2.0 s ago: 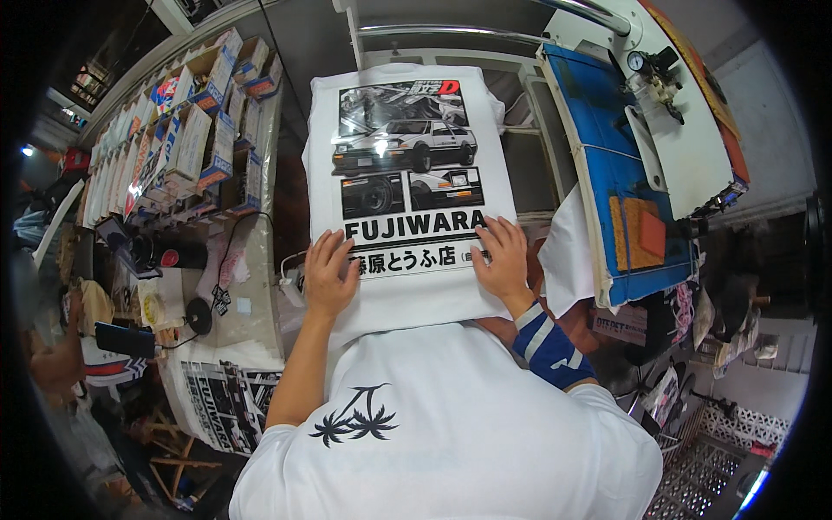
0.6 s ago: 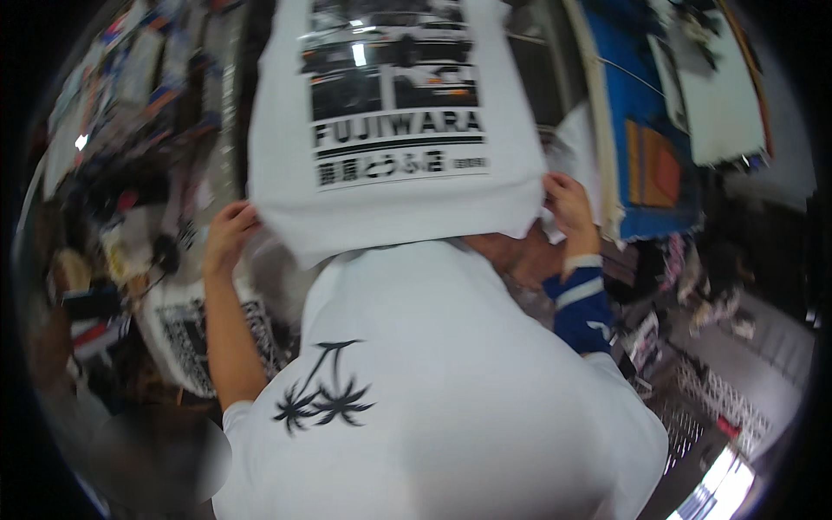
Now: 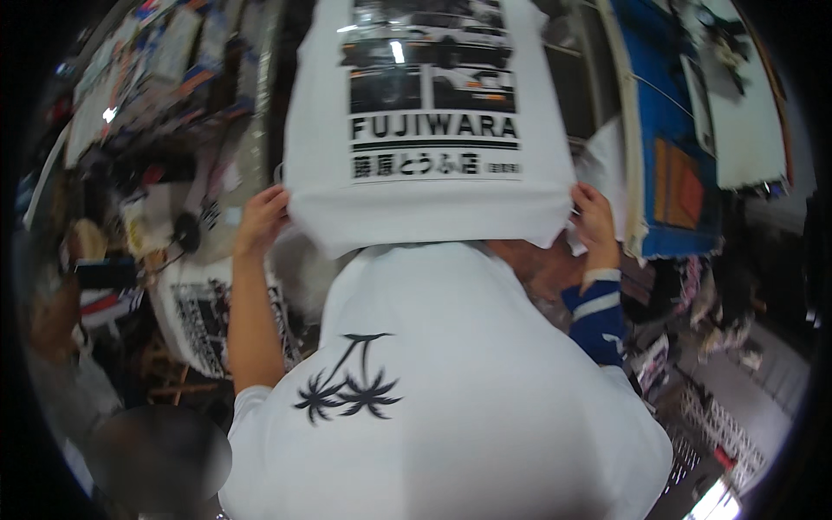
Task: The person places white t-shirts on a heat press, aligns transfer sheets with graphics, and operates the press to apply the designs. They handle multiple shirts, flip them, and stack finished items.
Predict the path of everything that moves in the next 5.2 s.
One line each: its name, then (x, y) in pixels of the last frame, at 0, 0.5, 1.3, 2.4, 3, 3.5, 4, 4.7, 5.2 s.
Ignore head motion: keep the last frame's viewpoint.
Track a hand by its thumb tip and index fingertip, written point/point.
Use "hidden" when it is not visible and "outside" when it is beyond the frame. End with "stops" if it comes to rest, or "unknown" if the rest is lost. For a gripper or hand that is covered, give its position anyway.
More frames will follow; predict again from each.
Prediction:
heat press head with blue platen: (695, 104) (695, 104) (695, 104) (695, 104) (695, 104) (695, 104) (691, 105) (693, 125) (693, 125)
left hand: (285, 194)/(292, 190) (311, 173)/(309, 164) (346, 175)/(345, 164) (279, 195)/(285, 191) (287, 194)/(286, 192) (299, 180)/(299, 178) (292, 187)/(290, 186) (350, 151)/(350, 137) (361, 157)/(356, 143)
right hand: (572, 187)/(568, 182) (543, 174)/(546, 166) (514, 177)/(521, 165) (571, 189)/(569, 183) (575, 188)/(574, 184) (708, 194)/(711, 191) (716, 179)/(719, 193) (548, 164)/(557, 156) (498, 161)/(510, 148)

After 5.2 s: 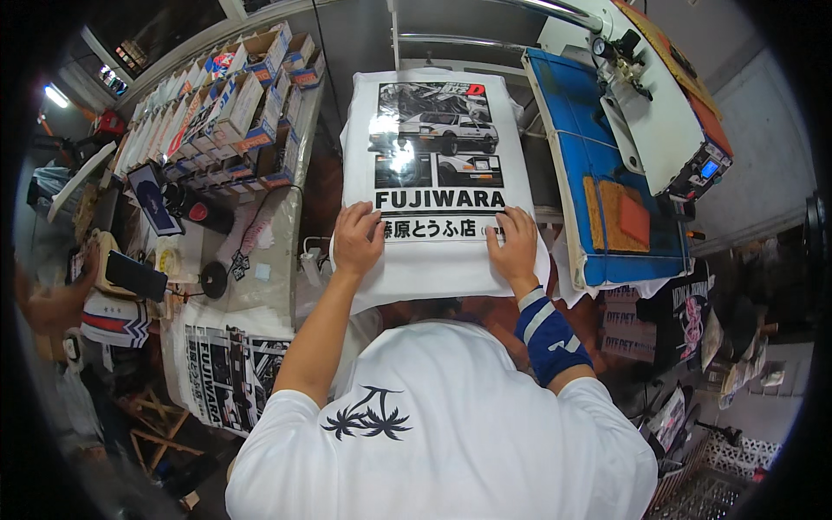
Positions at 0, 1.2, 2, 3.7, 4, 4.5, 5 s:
white t-shirt: (438, 188) (438, 188) (437, 197) (407, 202) (528, 228) stops
heat press head with blue platen: (630, 143) (630, 143) (630, 143) (556, 144) (495, 134) (454, 151) (422, 126)
white t-shirt with red Initial D logo: (569, 273) (569, 273) (569, 273) (569, 273) (569, 273) (569, 273) (609, 230)
left hand: (381, 226)/(378, 215) (381, 222)/(378, 210) (312, 245)/(317, 238) (349, 250)/(352, 237) (319, 303)/(318, 291) (404, 349)/(405, 343) (533, 270)/(542, 273)
right hand: (491, 229)/(500, 218) (493, 225)/(502, 214) (554, 244)/(551, 240) (568, 202)/(597, 184) (482, 192)/(545, 122) (424, 191)/(482, 113) (657, 220)/(663, 215)

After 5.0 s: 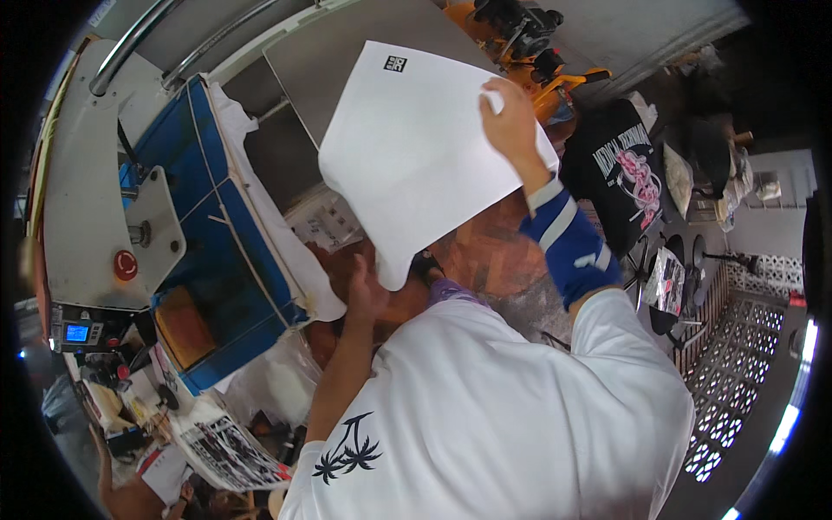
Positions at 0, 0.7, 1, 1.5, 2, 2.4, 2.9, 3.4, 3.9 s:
white t-shirt with red Initial D logo: (422, 149) (445, 157) (442, 140) (433, 143) (503, 193) (448, 301) (445, 423) (465, 422) (534, 437)
left hand: (352, 254)/(377, 240) (231, 149)/(236, 140) (403, 277)/(398, 265) (472, 279)/(459, 271) (560, 337)/(543, 279) (586, 455)/(574, 448) (605, 473)/(594, 491) (603, 483)/(593, 496) (630, 434)/(619, 435)
right hand: (478, 99)/(484, 87) (554, 66)/(564, 54) (481, 173)/(486, 142) (551, 165)/(553, 158) (533, 183)/(508, 175) (438, 209)/(405, 219) (357, 345)/(346, 352) (340, 340)/(337, 350) (380, 450)/(384, 454)

